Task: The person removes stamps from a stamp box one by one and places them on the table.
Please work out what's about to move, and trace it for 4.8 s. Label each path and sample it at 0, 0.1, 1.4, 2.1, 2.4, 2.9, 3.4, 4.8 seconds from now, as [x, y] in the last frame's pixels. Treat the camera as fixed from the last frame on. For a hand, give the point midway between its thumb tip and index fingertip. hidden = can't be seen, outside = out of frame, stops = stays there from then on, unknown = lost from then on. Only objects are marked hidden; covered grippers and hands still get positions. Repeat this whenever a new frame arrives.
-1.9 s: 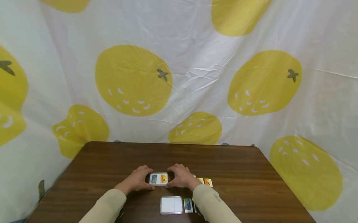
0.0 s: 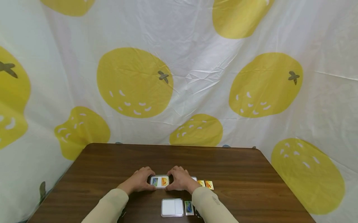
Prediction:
clear plastic lid: [159, 181] [159, 181] [155, 179] [148, 177] [141, 178] [131, 178] [125, 179] [122, 181]
left hand: [159, 178] [159, 178] [154, 176] [149, 174] [143, 175] [133, 175] [126, 176] [139, 168]

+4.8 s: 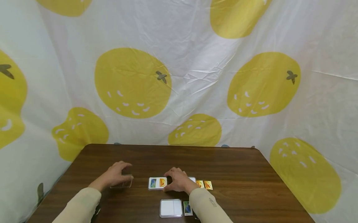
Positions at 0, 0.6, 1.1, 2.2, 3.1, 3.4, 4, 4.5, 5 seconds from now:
left hand: [137, 168] [148, 169] [154, 171] [157, 175] [156, 175] stops

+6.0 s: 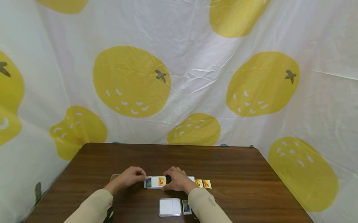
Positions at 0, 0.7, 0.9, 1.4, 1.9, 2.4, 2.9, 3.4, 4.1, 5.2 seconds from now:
blue-green stamp: [148, 183] [145, 189] [146, 191] [145, 197] [143, 198] stops
left hand: [150, 175] [148, 180] [149, 182] [148, 187] [147, 188] [146, 189] [146, 189] [147, 186] [153, 178] [159, 169]

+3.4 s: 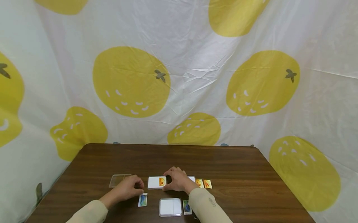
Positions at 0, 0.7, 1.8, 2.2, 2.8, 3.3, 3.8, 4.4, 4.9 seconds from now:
left hand: [147, 186] [153, 178] [159, 169] [161, 170] [163, 173] stops

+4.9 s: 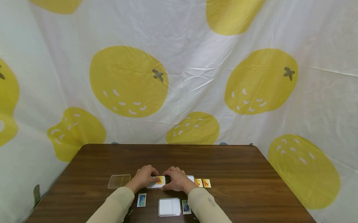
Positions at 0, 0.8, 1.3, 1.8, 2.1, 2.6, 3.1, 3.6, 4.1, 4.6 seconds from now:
orange-yellow stamp: [160, 181] [159, 180] [159, 180] [159, 179] [160, 179] [158, 179] [152, 180] [143, 182] [131, 188] [127, 195]
left hand: [163, 174] [162, 174] [162, 174] [162, 173] [162, 173] [160, 173] [153, 174] [145, 176] [134, 182] [130, 188]

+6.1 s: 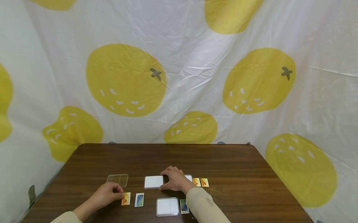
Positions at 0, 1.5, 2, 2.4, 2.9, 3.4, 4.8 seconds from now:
left hand: [129, 191] [128, 184] [125, 177] [123, 175] stops

